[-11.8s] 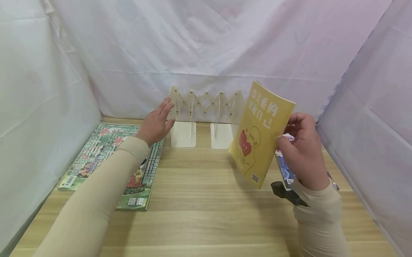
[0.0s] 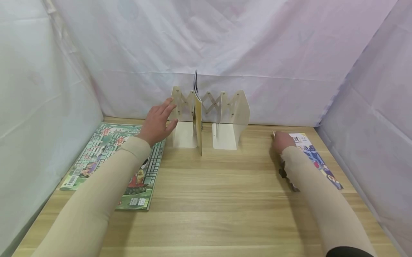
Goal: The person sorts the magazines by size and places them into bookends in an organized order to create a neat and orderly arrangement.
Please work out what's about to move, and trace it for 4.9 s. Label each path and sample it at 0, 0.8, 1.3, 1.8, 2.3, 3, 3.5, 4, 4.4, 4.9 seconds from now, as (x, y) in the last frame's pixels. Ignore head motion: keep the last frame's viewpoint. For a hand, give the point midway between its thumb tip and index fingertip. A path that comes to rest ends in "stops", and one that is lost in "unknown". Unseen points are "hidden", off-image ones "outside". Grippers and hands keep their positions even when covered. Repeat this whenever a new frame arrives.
purple magazine with yellow back cover: (305, 159) (301, 157) (291, 157) (283, 155) (277, 150) (268, 142) (264, 142) (262, 141) (248, 140) (232, 136)
right hand: (278, 142) (280, 139) (278, 139) (281, 140) (285, 138) (292, 136) (291, 137) (289, 137) (278, 137) (259, 134)

